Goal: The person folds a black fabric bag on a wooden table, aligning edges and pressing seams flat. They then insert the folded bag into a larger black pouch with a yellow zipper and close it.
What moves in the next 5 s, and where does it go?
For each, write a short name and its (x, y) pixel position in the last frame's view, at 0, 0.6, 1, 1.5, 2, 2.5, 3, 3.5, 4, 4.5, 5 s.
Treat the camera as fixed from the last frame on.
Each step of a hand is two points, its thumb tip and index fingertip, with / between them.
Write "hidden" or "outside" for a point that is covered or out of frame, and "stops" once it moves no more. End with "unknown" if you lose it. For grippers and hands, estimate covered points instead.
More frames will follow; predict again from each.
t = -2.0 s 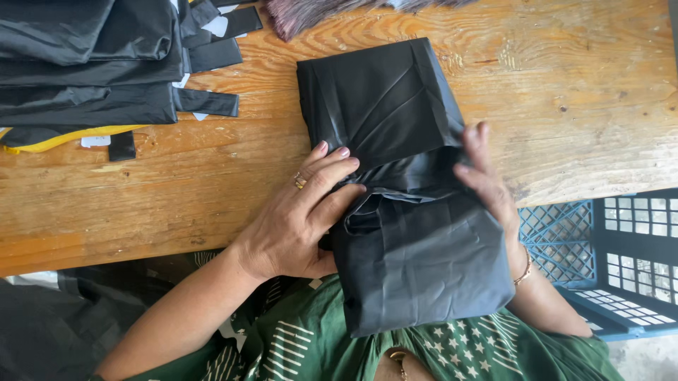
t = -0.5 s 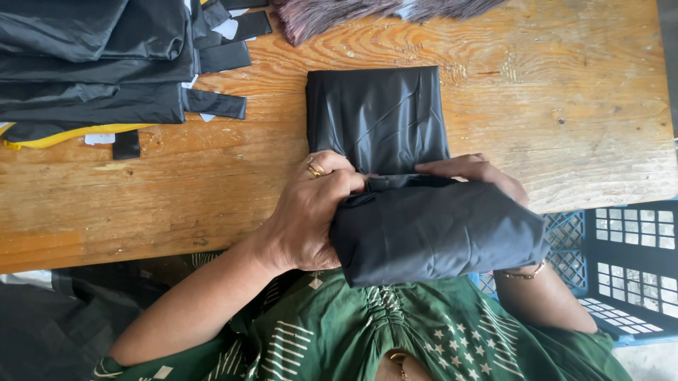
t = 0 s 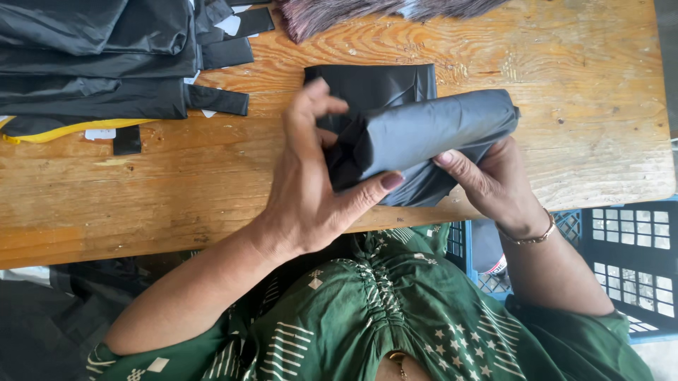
black folded fabric bag: (403, 138) (379, 124) (371, 119) (384, 118) (427, 42) (433, 43) (400, 41) (401, 20) (376, 5) (393, 11) (397, 16)
left hand: (392, 182)/(319, 86) (358, 54)/(340, 45) (358, 44)/(323, 48) (399, 68)/(364, 67) (388, 119)/(366, 12) (406, 115)/(373, 38) (381, 90)/(356, 23) (374, 78)/outside (343, 35)/outside (388, 59)/outside (391, 28)/outside
right hand: (442, 154)/(434, 138) (407, 121)/(406, 118) (397, 116)/(435, 78) (413, 117)/(422, 61) (470, 61)/outside (388, 109)/outside (453, 29)/outside (463, 64)/outside outside outside outside

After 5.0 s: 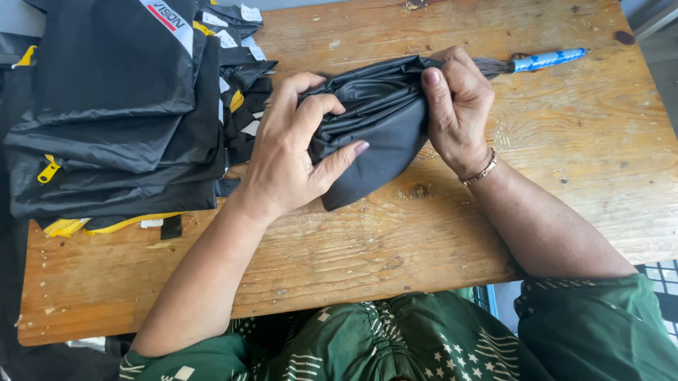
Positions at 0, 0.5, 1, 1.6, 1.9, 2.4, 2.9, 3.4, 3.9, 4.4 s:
black folded fabric bag: (371, 127) (383, 172) (379, 173) (380, 169) (382, 162) (384, 165) (385, 167) (387, 170) (380, 171) (378, 174)
left hand: (363, 143)/(338, 110) (343, 126)/(335, 131) (347, 128)/(332, 131) (407, 254)/(391, 142) (362, 224)/(378, 153) (392, 207)/(362, 152) (391, 203)/(373, 167) (384, 194)/(387, 187) (384, 232)/(393, 189) (363, 238)/(387, 193)
right hand: (431, 67)/(435, 96) (400, 81)/(420, 107) (364, 163)/(372, 100) (382, 156)/(382, 112) (425, 224)/(407, 147) (430, 215)/(416, 145) (448, 215)/(414, 155) (451, 205)/(412, 174) (434, 215)/(406, 180) (437, 222)/(407, 183)

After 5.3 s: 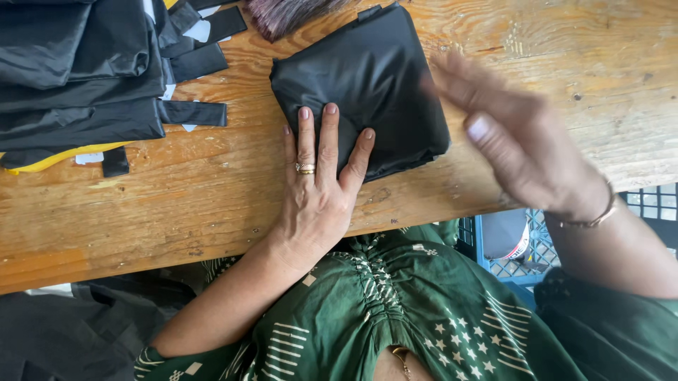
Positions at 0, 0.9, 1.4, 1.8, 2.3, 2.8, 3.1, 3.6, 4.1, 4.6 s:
black folded fabric bag: (362, 93) (343, 90) (340, 91) (342, 106) (346, 110) (397, 68) (443, 69) (435, 49) (453, 48) (432, 67)
left hand: (344, 161)/(369, 131) (353, 164)/(365, 137) (364, 197)/(359, 134) (316, 145)/(266, 112) (335, 103)/(319, 108) (369, 132)/(312, 93) (412, 156)/(364, 80) (413, 126)/(360, 84) (406, 99)/(429, 34) (404, 119)/outside
right hand: (467, 130)/(432, 76) (321, 149)/(309, 38) (320, 138)/(306, 41) (318, 131)/(305, 43) (322, 160)/(311, 43) (516, 17)/outside outside outside (485, 104)/outside outside

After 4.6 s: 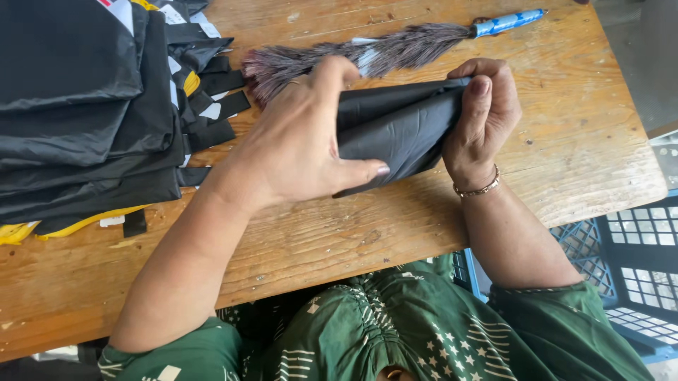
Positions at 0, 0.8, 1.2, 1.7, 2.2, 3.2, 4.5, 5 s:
black folded fabric bag: (397, 132) (405, 122) (375, 124) (420, 81) (406, 81) (415, 98) (412, 100) (400, 110)
left hand: (381, 172)/(355, 84) (399, 160)/(350, 102) (391, 154)/(351, 106) (396, 167)/(355, 116) (394, 142)/(358, 97) (359, 135)/(338, 147) (393, 159)/(365, 121) (393, 157)/(358, 114)
right hand: (487, 82)/(456, 80) (495, 86)/(461, 68) (382, 154)/(383, 98) (553, 29)/(489, 32) (512, 14)/(479, 43) (515, 36)/(471, 63) (447, 53)/(454, 58) (361, 149)/(403, 82)

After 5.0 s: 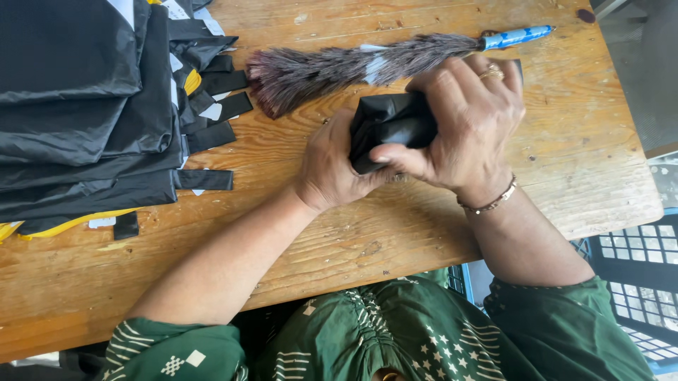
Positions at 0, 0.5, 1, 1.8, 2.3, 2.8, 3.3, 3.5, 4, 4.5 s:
black folded fabric bag: (411, 122) (412, 132) (403, 158) (383, 146) (368, 112) (398, 100) (405, 133) (403, 132) (411, 129) (413, 134)
left hand: (400, 168)/(365, 123) (409, 163)/(372, 136) (373, 120)/(332, 75) (338, 108)/(324, 82) (314, 102)/(289, 81) (342, 111)/(294, 24) (375, 157)/(353, 111) (363, 167)/(336, 85) (375, 189)/(368, 100) (391, 171)/(345, 153)
right hand: (372, 162)/(417, 95) (418, 97)/(453, 95) (392, 73)/(415, 93) (348, 130)/(373, 70) (380, 103)/(445, 21) (418, 149)/(449, 40) (444, 170)/(452, 84) (456, 172)/(465, 105) (459, 149)/(466, 100) (454, 126)/(456, 105)

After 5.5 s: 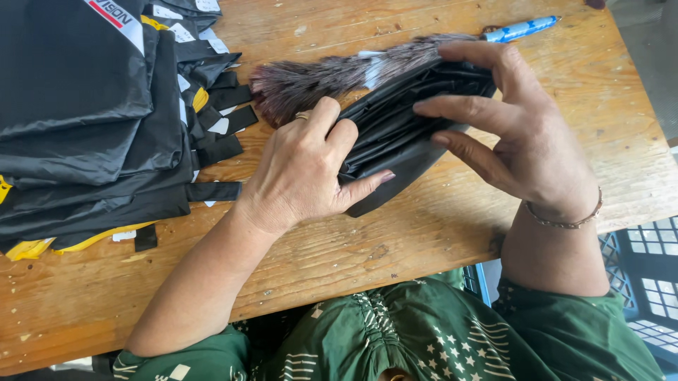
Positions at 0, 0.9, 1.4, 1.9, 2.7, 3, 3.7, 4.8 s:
black folded fabric bag: (405, 132) (414, 140) (412, 133) (401, 124) (373, 128) (372, 155) (375, 179) (378, 178)
left hand: (391, 174)/(340, 148) (399, 183)/(344, 150) (395, 174)/(346, 151) (380, 152)/(339, 144) (344, 107)/(322, 92) (345, 95)/(317, 87) (334, 122)/(317, 148) (407, 176)/(358, 124)
right hand: (436, 134)/(422, 107) (446, 105)/(440, 107) (458, 146)/(438, 120) (421, 142)/(439, 101) (410, 76)/(444, 107) (425, 66)/(458, 118) (365, 97)/(395, 124) (433, 111)/(422, 106)

